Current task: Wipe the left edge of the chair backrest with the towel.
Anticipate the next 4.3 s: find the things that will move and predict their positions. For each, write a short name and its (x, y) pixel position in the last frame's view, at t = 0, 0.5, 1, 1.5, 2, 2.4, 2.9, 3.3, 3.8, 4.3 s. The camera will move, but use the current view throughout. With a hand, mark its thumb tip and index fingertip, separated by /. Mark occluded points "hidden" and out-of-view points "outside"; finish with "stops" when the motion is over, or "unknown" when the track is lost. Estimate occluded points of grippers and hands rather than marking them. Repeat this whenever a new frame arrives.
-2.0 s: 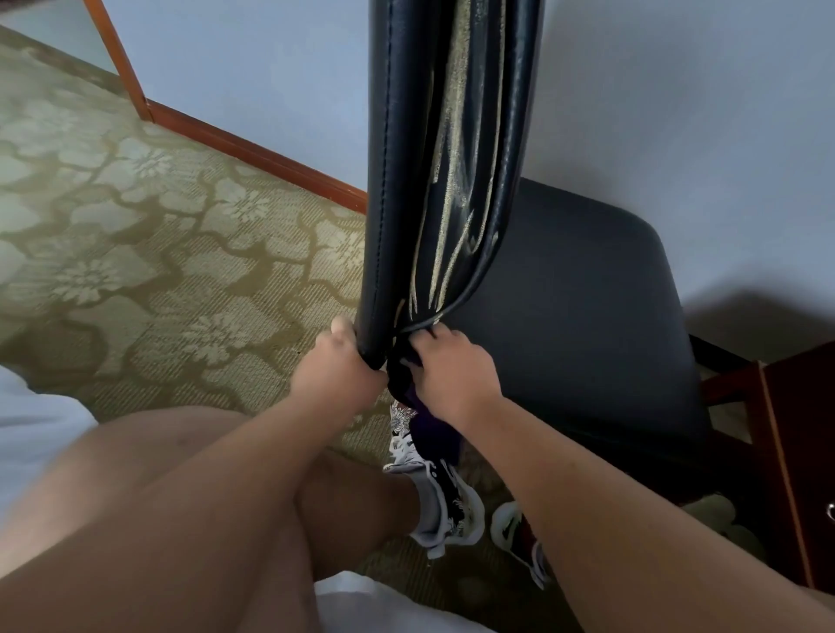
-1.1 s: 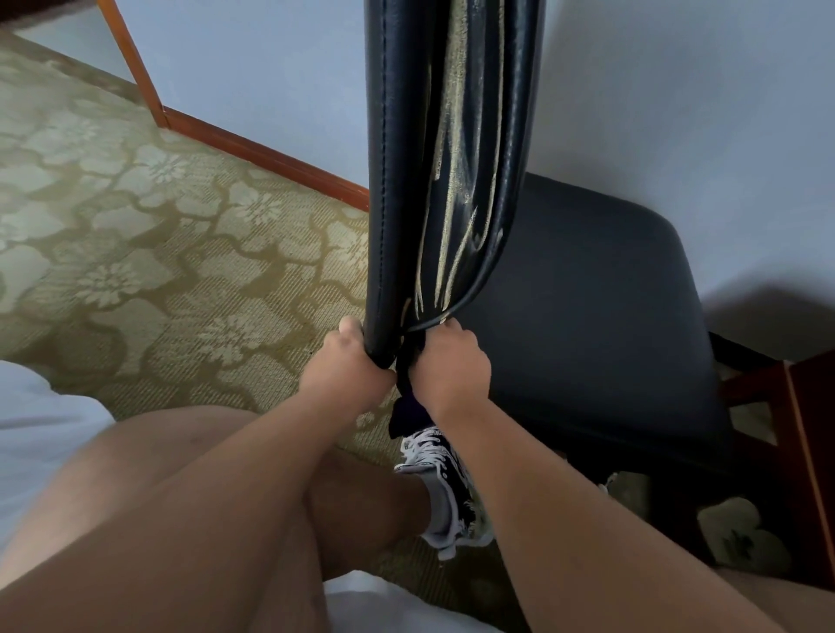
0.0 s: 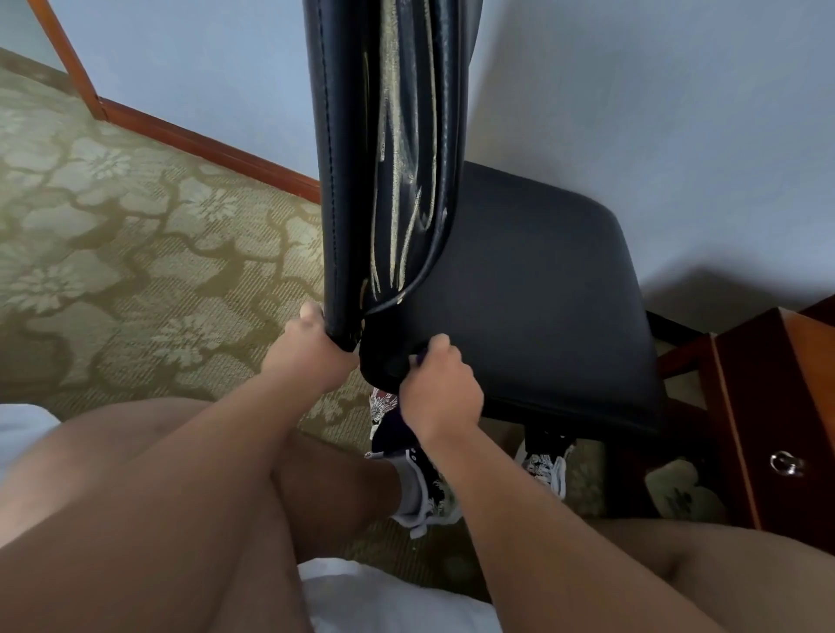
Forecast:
purple towel: (395, 420) (409, 400) (484, 418) (377, 368) (399, 375) (407, 360) (395, 352) (408, 319) (398, 296) (407, 298)
black leather swivel chair: (446, 244) (439, 237) (444, 239) (439, 236) (434, 222) (430, 219) (431, 214) (432, 215) (432, 207) (433, 201)
left hand: (351, 346)/(324, 326) (345, 331)/(321, 317) (349, 335)/(324, 323) (331, 332)/(319, 311) (329, 323)/(315, 318) (327, 316)/(316, 317) (322, 321)/(314, 314) (322, 316)/(316, 305) (315, 314)/(314, 307) (324, 306)/(317, 301)
right hand: (415, 354)/(430, 354) (422, 388)/(425, 358) (494, 401)/(500, 390) (372, 348)/(371, 330) (377, 324)/(366, 308) (372, 297)/(364, 293) (373, 299)/(367, 297) (392, 259)/(382, 261) (398, 250)/(391, 252) (390, 246)/(385, 254)

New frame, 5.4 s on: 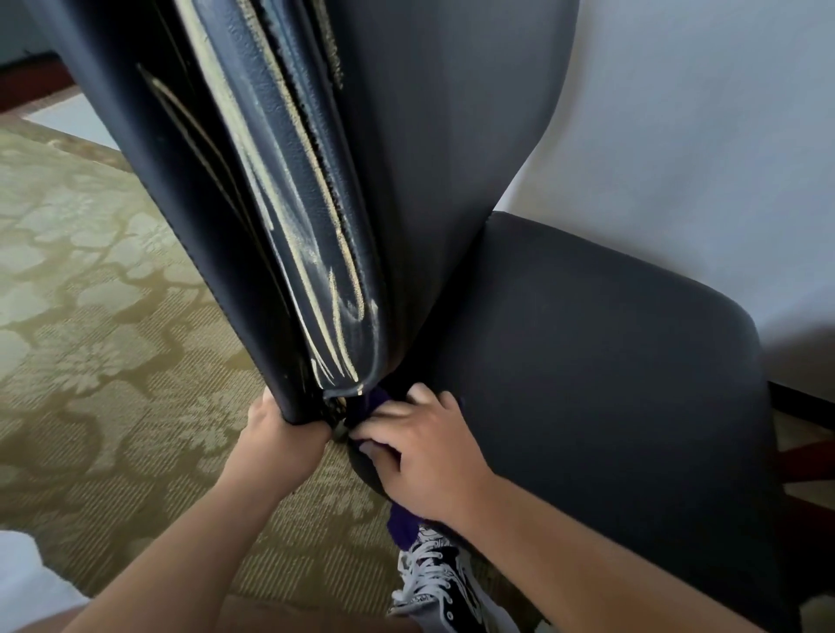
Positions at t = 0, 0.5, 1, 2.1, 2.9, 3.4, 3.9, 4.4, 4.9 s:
purple towel: (402, 516) (446, 367) (433, 365) (463, 324) (387, 490) (466, 386) (472, 519) (449, 506) (739, 594)
black leather swivel chair: (463, 298) (469, 270) (463, 273) (456, 270) (455, 296) (462, 311) (477, 342) (463, 348) (462, 346)
left hand: (319, 432)/(308, 420) (320, 419)/(304, 409) (321, 418)/(305, 407) (319, 415)/(307, 402) (322, 417)/(309, 397) (336, 436)/(313, 421) (351, 479)/(332, 457) (350, 511)/(334, 489) (361, 518)/(336, 496)
right hand: (366, 446)/(355, 444) (436, 307)/(431, 304) (422, 316)/(421, 313) (464, 270)/(461, 270) (366, 452)/(360, 414) (388, 426)/(381, 414) (471, 588)/(438, 527) (435, 583)/(412, 500) (745, 602)/(743, 553)

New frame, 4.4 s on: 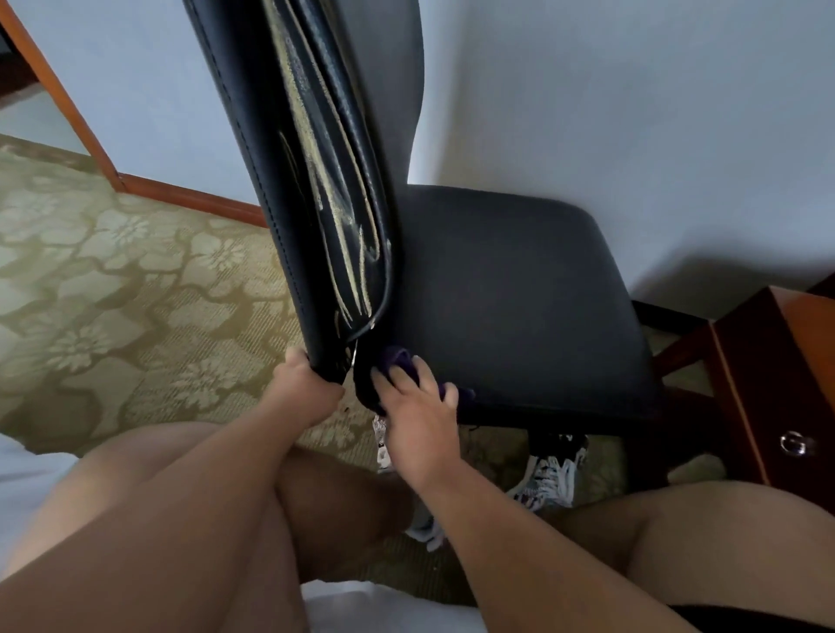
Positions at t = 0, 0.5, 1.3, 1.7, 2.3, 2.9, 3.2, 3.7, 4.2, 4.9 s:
purple towel: (402, 365) (594, 400) (387, 369) (355, 367) (350, 378) (349, 373) (359, 393) (347, 397) (347, 363) (358, 365)
left hand: (333, 388)/(320, 382) (342, 390)/(321, 383) (335, 382)/(328, 362) (322, 376)/(324, 368) (320, 375)/(316, 355) (323, 377)/(325, 367) (323, 375)/(319, 356) (322, 377)/(316, 351) (318, 369)/(319, 350) (325, 366)/(318, 348)
right hand: (396, 416)/(376, 364) (596, 402)/(598, 377) (380, 363)/(381, 347) (349, 362)/(344, 358) (350, 370)/(343, 359) (351, 365)/(355, 360) (347, 363)/(351, 362) (343, 375)/(346, 366) (336, 357)/(342, 347) (349, 350)/(349, 336)

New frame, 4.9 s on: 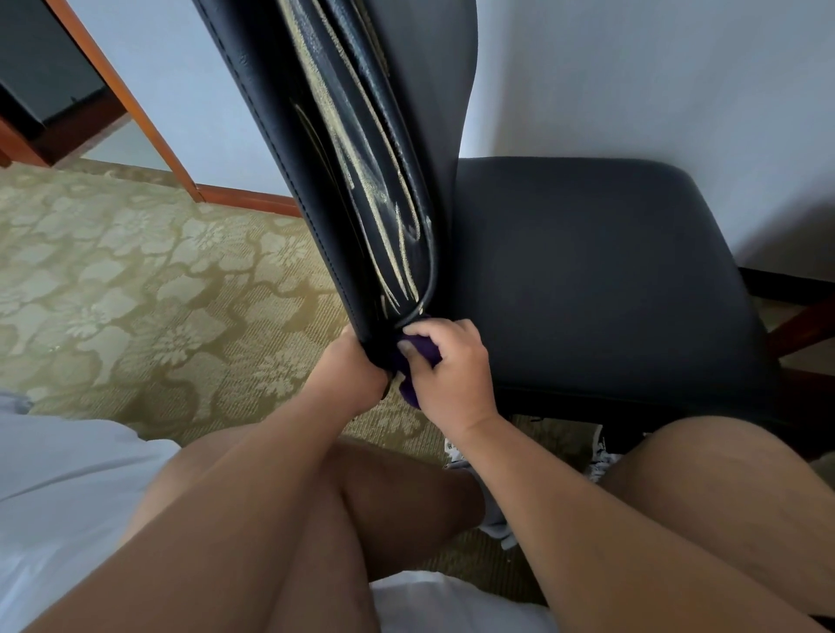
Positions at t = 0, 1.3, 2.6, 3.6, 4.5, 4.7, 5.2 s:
purple towel: (416, 359) (413, 378) (411, 358) (401, 363) (401, 357) (419, 424) (430, 363)
left hand: (383, 360)/(376, 341) (372, 366)/(372, 344) (381, 361)/(377, 350) (378, 366)/(381, 360) (377, 373)/(374, 341) (377, 374)/(376, 343) (391, 365)/(383, 338)
right hand: (406, 343)/(405, 329) (397, 349)/(432, 345) (399, 353)/(403, 353) (393, 361)/(403, 349) (399, 370)/(408, 355) (404, 363)/(408, 356) (415, 332)/(464, 306)

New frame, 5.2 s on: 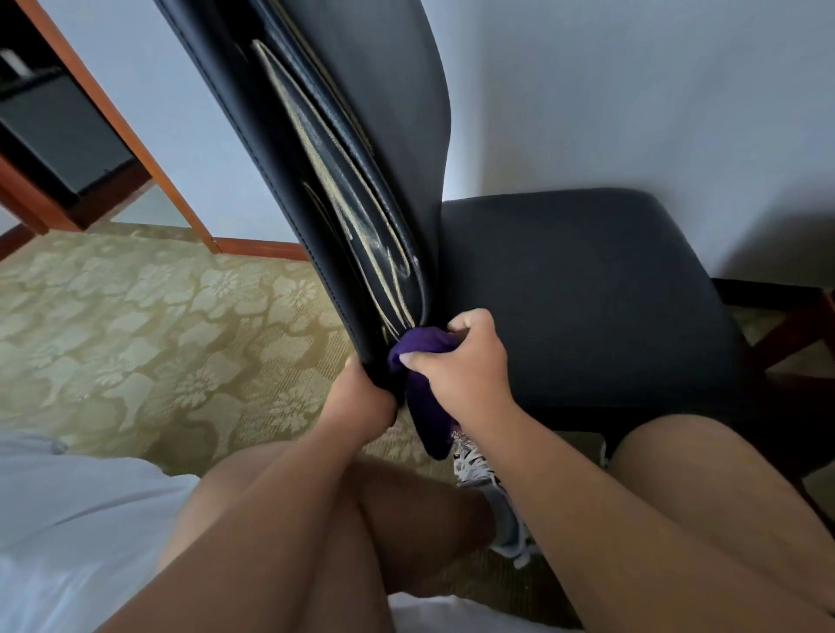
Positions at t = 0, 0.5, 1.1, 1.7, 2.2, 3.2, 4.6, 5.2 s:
purple towel: (423, 380) (434, 362) (415, 344) (421, 366) (434, 397) (432, 371) (412, 381) (426, 398)
left hand: (391, 385)/(383, 362) (394, 382)/(380, 349) (408, 396)/(396, 349) (406, 395)/(395, 342) (399, 416)/(391, 344) (410, 408)/(393, 344) (378, 323)/(359, 252) (394, 330)/(367, 283)
right hand: (407, 352)/(450, 328) (436, 357)/(433, 344) (422, 334)/(424, 317) (416, 363)/(413, 341) (427, 391)/(416, 373) (427, 364)/(425, 354) (423, 354)/(420, 344) (440, 357)/(438, 346)

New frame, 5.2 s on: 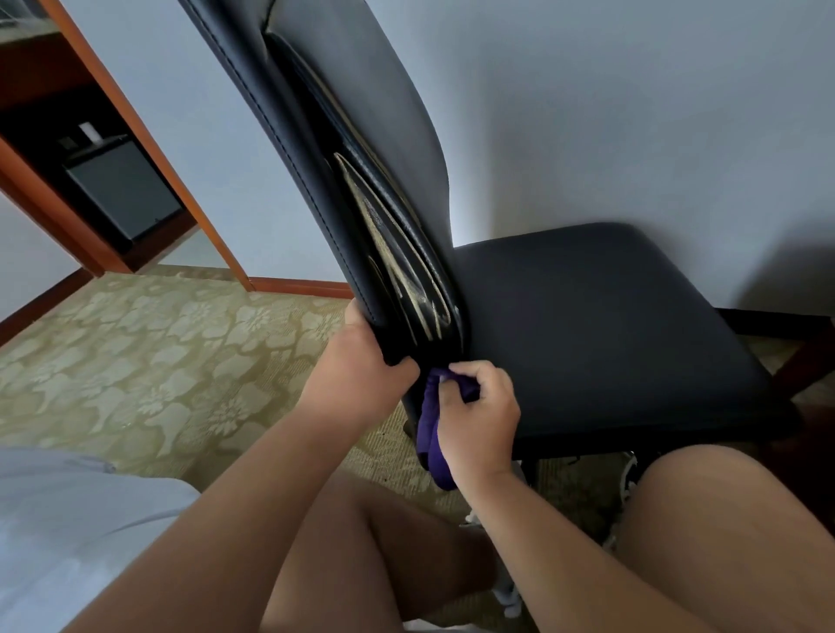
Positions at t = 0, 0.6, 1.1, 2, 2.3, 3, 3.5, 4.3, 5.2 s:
purple towel: (438, 418) (470, 394) (495, 379) (491, 404) (512, 346) (519, 341) (482, 432) (474, 396) (468, 363)
black leather swivel chair: (459, 298) (478, 293) (491, 290) (494, 292) (499, 290) (498, 288) stops
left hand: (409, 356)/(387, 317) (436, 352)/(407, 312) (449, 362)/(428, 334) (448, 359)/(420, 324) (455, 361)/(424, 340) (454, 361)/(424, 336) (452, 365)/(420, 332) (459, 362)/(445, 359) (440, 322)/(436, 300)
right hand: (450, 381)/(448, 371) (481, 353)/(489, 336) (498, 358)/(508, 333) (498, 378)/(509, 362) (510, 341)/(517, 321) (508, 346)/(521, 322) (487, 403)/(502, 397) (465, 384)/(479, 361) (468, 368)/(466, 337)

